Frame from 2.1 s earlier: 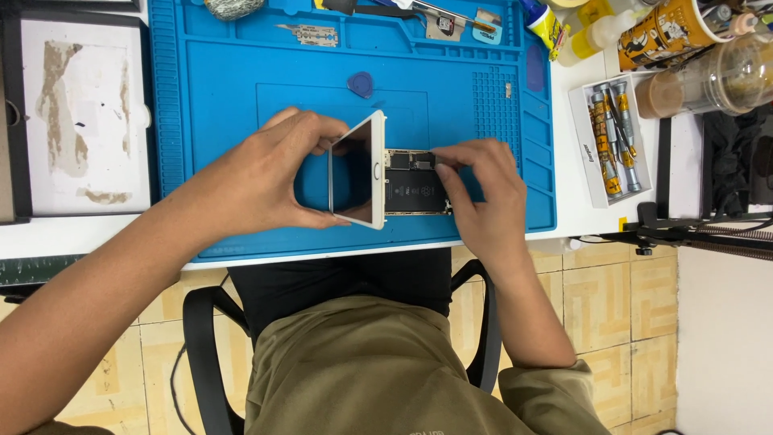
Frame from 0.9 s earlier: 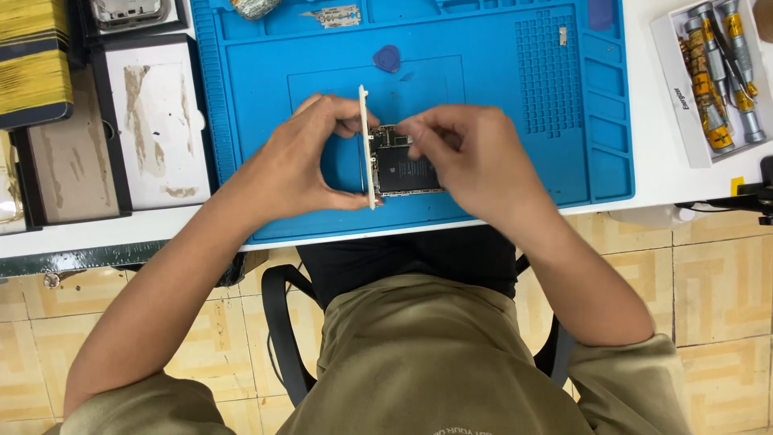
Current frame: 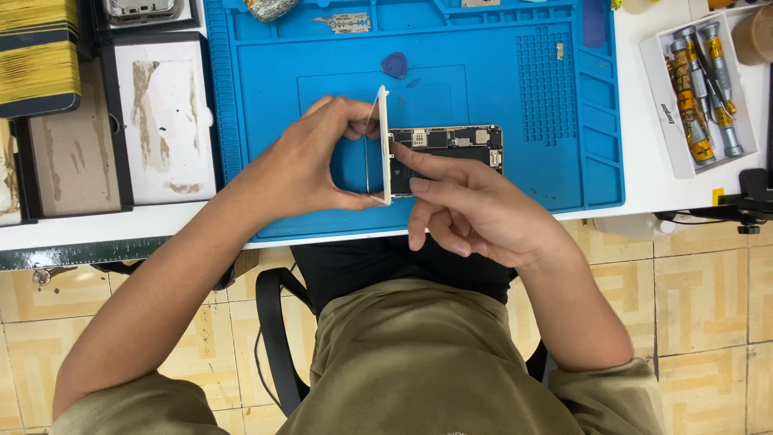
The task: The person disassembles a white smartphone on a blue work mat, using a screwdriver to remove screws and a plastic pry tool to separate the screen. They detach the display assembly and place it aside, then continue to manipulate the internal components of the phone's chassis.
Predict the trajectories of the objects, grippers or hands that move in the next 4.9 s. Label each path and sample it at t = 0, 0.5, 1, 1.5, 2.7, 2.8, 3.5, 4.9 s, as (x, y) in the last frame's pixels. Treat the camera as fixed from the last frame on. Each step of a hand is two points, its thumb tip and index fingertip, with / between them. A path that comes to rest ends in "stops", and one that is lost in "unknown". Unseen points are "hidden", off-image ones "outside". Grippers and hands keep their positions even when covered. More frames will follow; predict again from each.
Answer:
left hand: (382, 211)/(382, 121) (382, 209)/(379, 122) (380, 211)/(380, 124) (383, 210)/(381, 125) (383, 205)/(384, 123) (384, 205)/(383, 124) (384, 205)/(383, 122) (377, 229)/(370, 129)
right hand: (413, 186)/(386, 147) (427, 182)/(396, 147) (419, 192)/(393, 149) (408, 135)/(407, 130) (418, 163)/(393, 151) (422, 160)/(400, 138) (426, 171)/(396, 143) unknown

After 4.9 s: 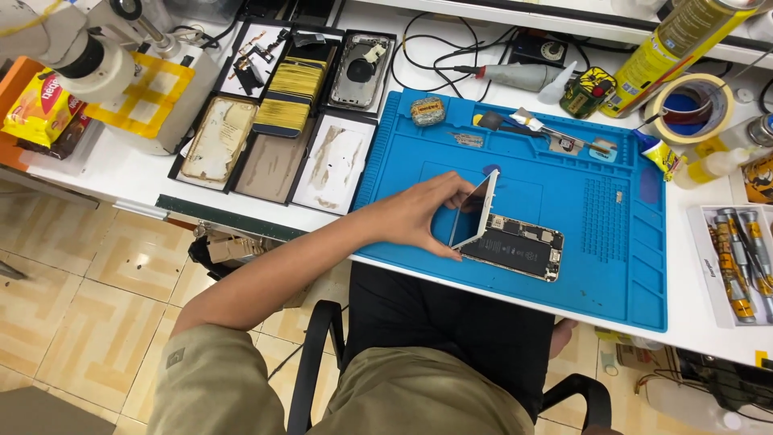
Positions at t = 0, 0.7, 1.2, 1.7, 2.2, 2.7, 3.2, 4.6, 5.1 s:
white phone display assembly: (475, 211) (475, 212) (469, 211) (468, 203) (468, 204) (469, 204) (468, 203) (507, 152) (527, 106)
left hand: (459, 264)/(477, 196) (461, 263)/(479, 197) (458, 259)/(480, 199) (462, 255)/(479, 199) (463, 255)/(480, 196) (462, 250)/(477, 195) (462, 251)/(479, 193) (471, 193)/(502, 156) (497, 49)/(496, 107)

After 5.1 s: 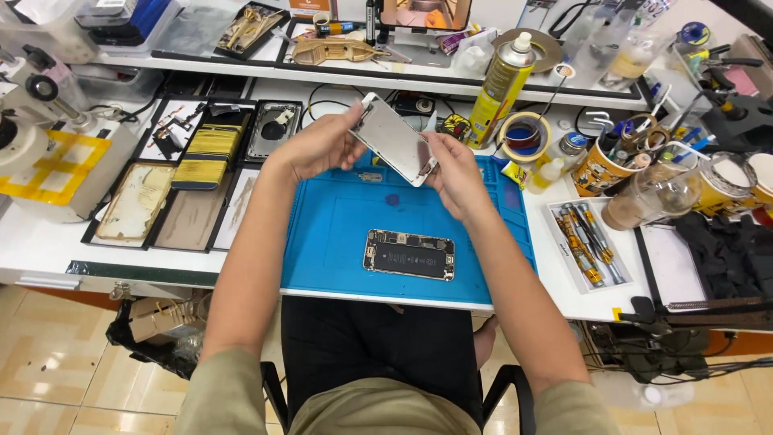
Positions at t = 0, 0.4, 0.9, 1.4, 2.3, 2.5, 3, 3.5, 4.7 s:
white phone display assembly: (394, 139) (385, 156) (379, 156) (383, 154) (383, 153) (386, 151) (394, 146) (377, 143) (183, 220)
left hand: (358, 100)/(372, 142) (372, 137)/(376, 126) (354, 106)/(362, 129) (368, 122)/(372, 112) (372, 128)/(375, 117) (344, 102)/(354, 100) (320, 96)/(336, 121) (392, 181)/(351, 127) (198, 240)/(137, 208)
right hand: (433, 134)/(420, 133) (394, 165)/(395, 158) (389, 164)/(387, 157) (393, 165)/(391, 153) (395, 163)/(398, 156) (399, 162)/(407, 154) (404, 156)/(408, 149) (399, 155)/(378, 147) (377, 172)/(368, 158)

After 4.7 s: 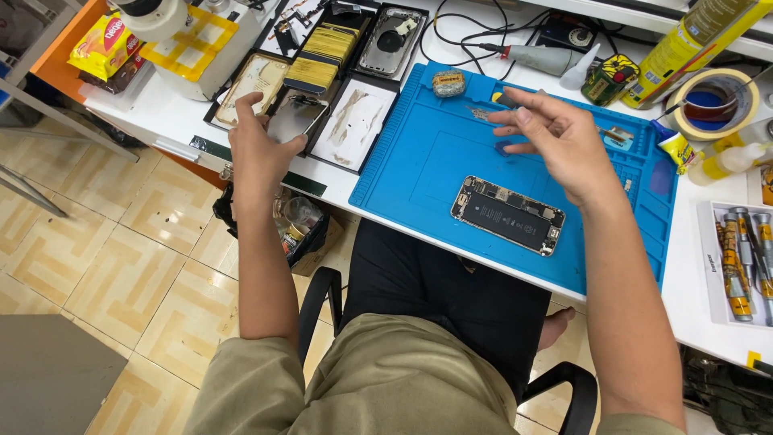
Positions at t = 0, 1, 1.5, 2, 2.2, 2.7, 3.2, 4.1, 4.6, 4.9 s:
phone chassis with black battery: (507, 215) (507, 215) (507, 215) (568, 125) (576, 115) (551, 95) (546, 61) (548, 67) stops
left hand: (303, 144)/(256, 98) (322, 128)/(305, 112) (448, 196)/(439, 167) (583, 118)/(594, 95) (584, 90)/(588, 97) (557, 59)/(565, 62) (547, 34)/(546, 41) (551, 41)/(559, 36) stops
right hand: (516, 109)/(506, 91) (493, 228)/(495, 177) (493, 241)/(497, 188) (551, 114)/(596, 76) (572, 103)/(599, 69) (596, 91)/(599, 65) (579, 95)/(580, 87) (583, 95)/(573, 92) (580, 97)/(568, 93) (598, 87)/(603, 74)

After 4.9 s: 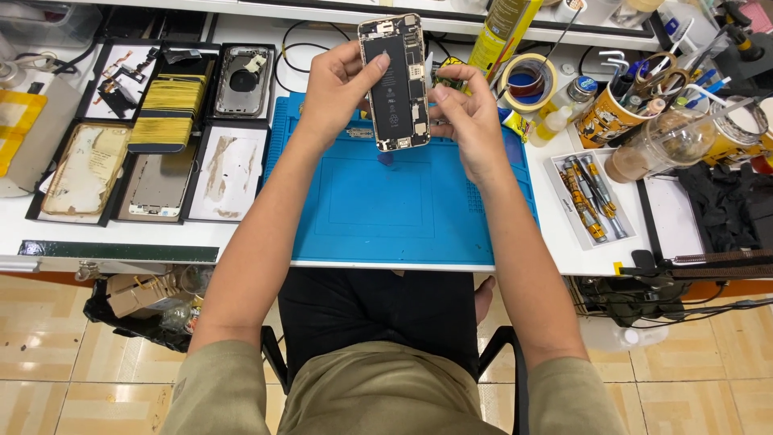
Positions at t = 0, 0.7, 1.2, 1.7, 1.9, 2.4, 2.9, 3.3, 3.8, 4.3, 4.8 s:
phone chassis with black battery: (395, 82) (461, 72) (463, 73) (464, 73) (461, 74) (457, 76) (432, 86) (413, 93) (408, 93) (395, 107) (399, 104)
dark blue plastic pry pick: (385, 157) (375, 123) (368, 98) (368, 101) (363, 98) (372, 104) hidden hidden hidden hidden hidden
left hand: (384, 60)/(392, 55) (390, 167)/(383, 154) (364, 90)/(362, 91) (356, 93)/(358, 97) (353, 90)/(352, 95) (367, 94)/(362, 105) (382, 55)/(393, 82) (416, 91)/(419, 64) (404, 76)/(414, 68) (392, 61)/(394, 83) (404, 75)/(407, 74)
right hand: (435, 90)/(436, 77) (482, 71)/(474, 67) (484, 69)/(475, 63) (487, 69)/(475, 63) (484, 69)/(473, 64) (481, 73)/(471, 66) (452, 83)/(445, 78) (436, 89)/(427, 84) (431, 94)/(422, 84) (416, 108)/(410, 93) (424, 101)/(414, 92)

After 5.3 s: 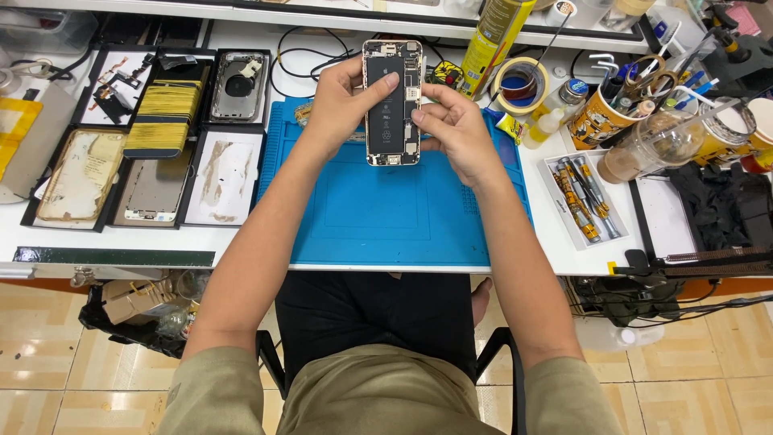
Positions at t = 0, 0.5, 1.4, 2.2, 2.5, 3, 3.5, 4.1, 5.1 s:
right hand: (412, 114)/(409, 88) (412, 115)/(411, 88) (411, 116)/(410, 86) (405, 124)/(408, 82) (416, 105)/(409, 84) (423, 99)/(413, 87) (444, 84)/(439, 87) (440, 89)/(446, 83) (460, 88)/(464, 92)

